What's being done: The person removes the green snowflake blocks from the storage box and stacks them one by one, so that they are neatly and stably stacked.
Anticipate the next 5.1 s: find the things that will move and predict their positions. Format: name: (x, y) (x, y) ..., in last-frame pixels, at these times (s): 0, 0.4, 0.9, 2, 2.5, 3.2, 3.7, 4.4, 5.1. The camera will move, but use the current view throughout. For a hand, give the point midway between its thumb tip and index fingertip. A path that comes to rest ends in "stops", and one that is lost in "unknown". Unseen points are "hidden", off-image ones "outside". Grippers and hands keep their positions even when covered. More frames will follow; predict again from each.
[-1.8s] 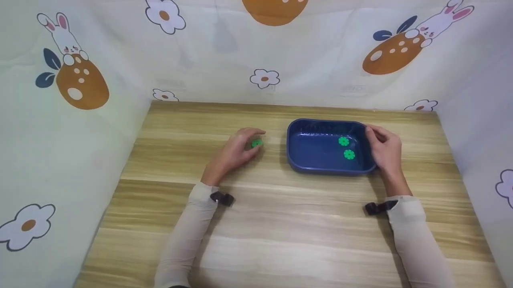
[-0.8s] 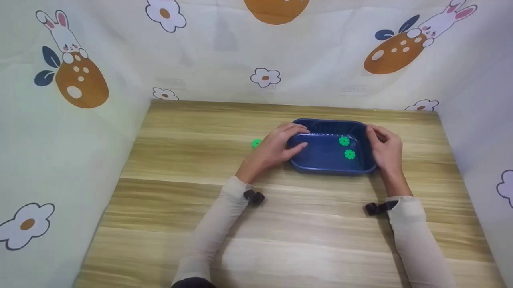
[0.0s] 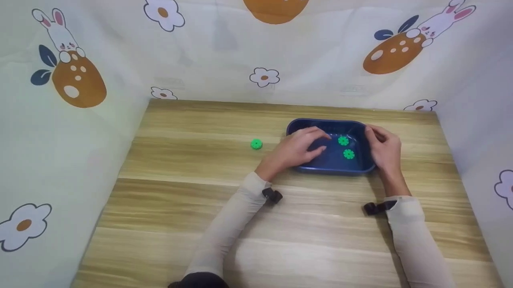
green snowflake block: (343, 141) (343, 141) (343, 141) (343, 142) (339, 146) (331, 147) stops
left hand: (324, 146) (333, 142) (341, 147) (338, 151) (338, 151) (331, 152) stops

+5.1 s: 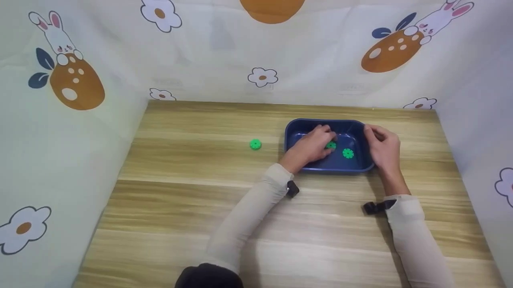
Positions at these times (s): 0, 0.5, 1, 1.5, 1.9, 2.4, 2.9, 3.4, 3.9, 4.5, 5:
green snowflake block: (331, 145) (334, 143) (337, 138) (328, 137) (316, 137) (299, 136) (281, 138) (266, 136) (257, 138) (254, 142) (254, 143)
left hand: (331, 148) (334, 145) (338, 142) (330, 140) (317, 141) (299, 140) (281, 142) (265, 140) (256, 141) stops

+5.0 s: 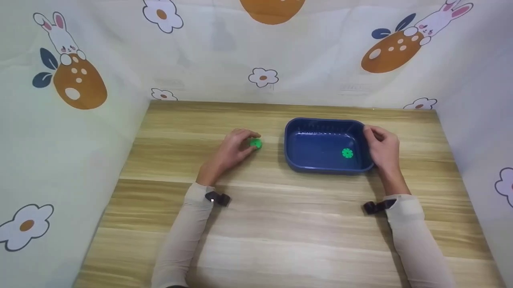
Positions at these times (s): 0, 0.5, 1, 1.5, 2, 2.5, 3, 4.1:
left hand: (256, 145) (255, 147) (256, 147) (256, 147) (256, 147) (257, 146) (269, 143) (333, 150)

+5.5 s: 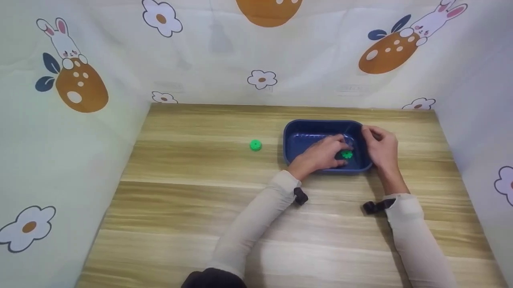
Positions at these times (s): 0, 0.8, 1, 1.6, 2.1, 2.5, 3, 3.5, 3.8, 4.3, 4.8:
green snowflake block: (346, 154) (341, 158) (340, 157) (342, 147) (340, 135) (320, 130) (301, 131) (284, 133) (278, 130) (258, 133) (257, 140)
left hand: (347, 160) (341, 161) (340, 160) (344, 151) (340, 138) (320, 133) (301, 134) (284, 137) (277, 133) (257, 135) (257, 140)

